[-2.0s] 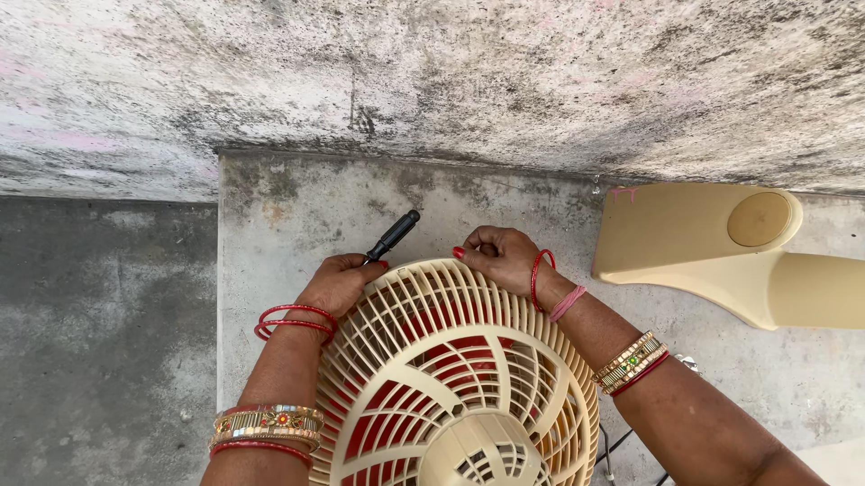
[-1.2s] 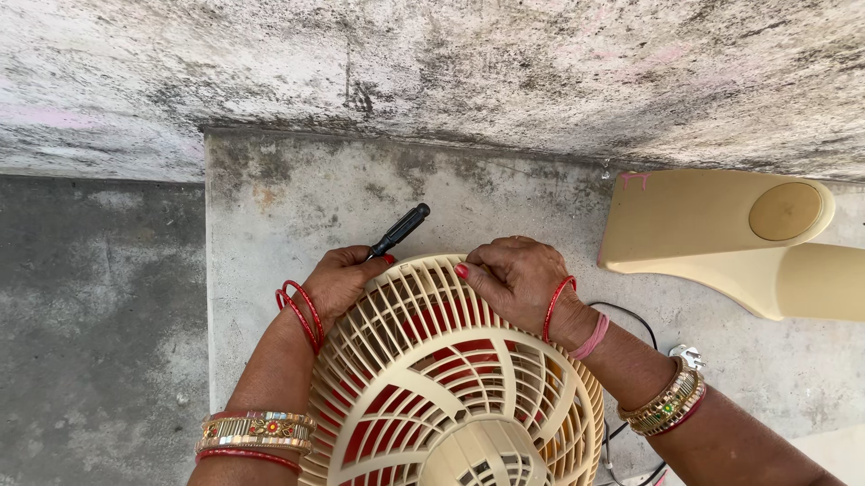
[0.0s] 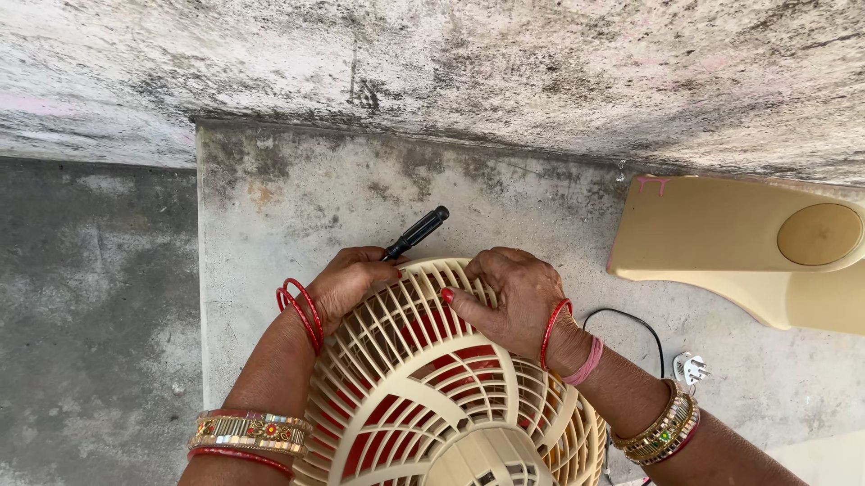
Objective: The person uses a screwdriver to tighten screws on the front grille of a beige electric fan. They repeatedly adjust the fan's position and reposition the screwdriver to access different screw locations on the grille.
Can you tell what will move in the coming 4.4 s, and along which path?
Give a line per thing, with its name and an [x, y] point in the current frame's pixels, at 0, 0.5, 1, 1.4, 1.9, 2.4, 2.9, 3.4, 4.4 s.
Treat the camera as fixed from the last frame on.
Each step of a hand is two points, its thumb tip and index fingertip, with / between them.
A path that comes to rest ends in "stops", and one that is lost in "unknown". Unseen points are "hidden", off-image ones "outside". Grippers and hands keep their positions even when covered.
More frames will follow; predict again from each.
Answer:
black-handled screwdriver: [409, 238] [408, 237] [405, 233] [407, 227] [405, 222] [400, 225] [403, 221] [394, 231] [382, 236]
left hand: [403, 274]/[383, 259] [399, 271]/[404, 267] [398, 268]/[398, 259] [399, 262]/[399, 251] [394, 256]/[399, 249] [390, 256]/[398, 249] [391, 254]/[393, 247] [392, 256]/[396, 251] [387, 254]/[383, 242]
right hand: [452, 294]/[474, 277] [458, 285]/[475, 276] [485, 228]/[463, 225] [463, 240]/[448, 231] [438, 243]/[425, 234] [427, 239]/[409, 232] [423, 255]/[415, 244] [427, 260]/[416, 242] [419, 248]/[403, 238]

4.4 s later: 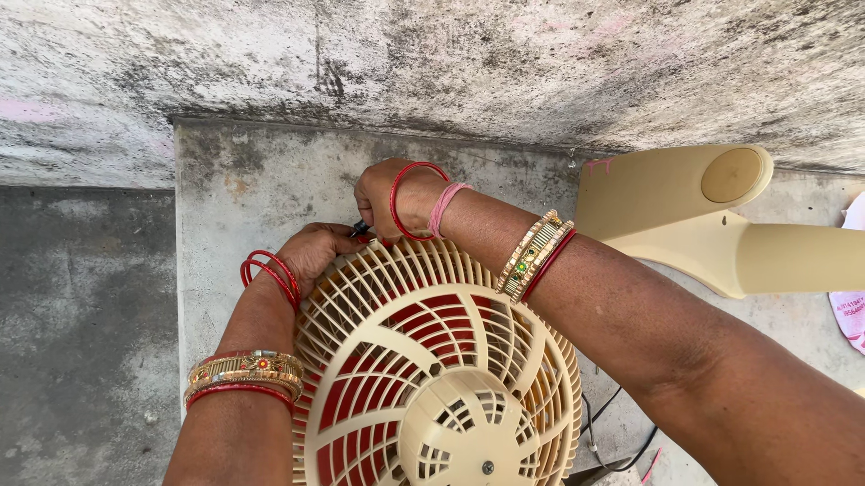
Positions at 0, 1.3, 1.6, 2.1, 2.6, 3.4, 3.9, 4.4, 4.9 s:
right hand: [395, 233]/[379, 226] [390, 243]/[381, 226] [395, 242]/[386, 226] [380, 225]/[378, 224] [389, 232]/[379, 225] [389, 241]/[382, 223] [394, 233]/[382, 220] [387, 241]/[380, 223] [395, 234]/[388, 225]

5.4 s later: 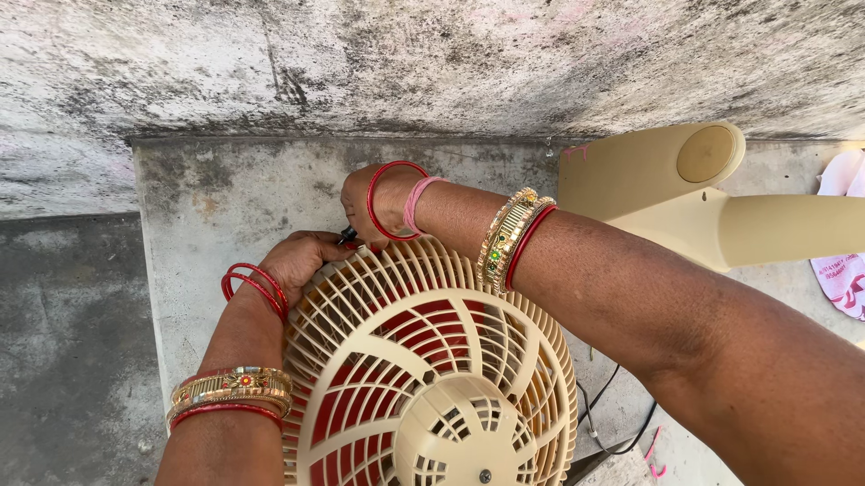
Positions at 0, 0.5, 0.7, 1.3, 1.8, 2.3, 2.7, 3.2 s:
black-handled screwdriver: [346, 235] [345, 235] [345, 235] [347, 237] [344, 234] [368, 219] stops
right hand: [383, 242]/[373, 233] [382, 238]/[384, 229] [375, 234]/[374, 230] [370, 231]/[367, 230] [368, 234]/[367, 233] [395, 205]/[390, 187] [392, 214]/[383, 203] [381, 214]/[386, 189]

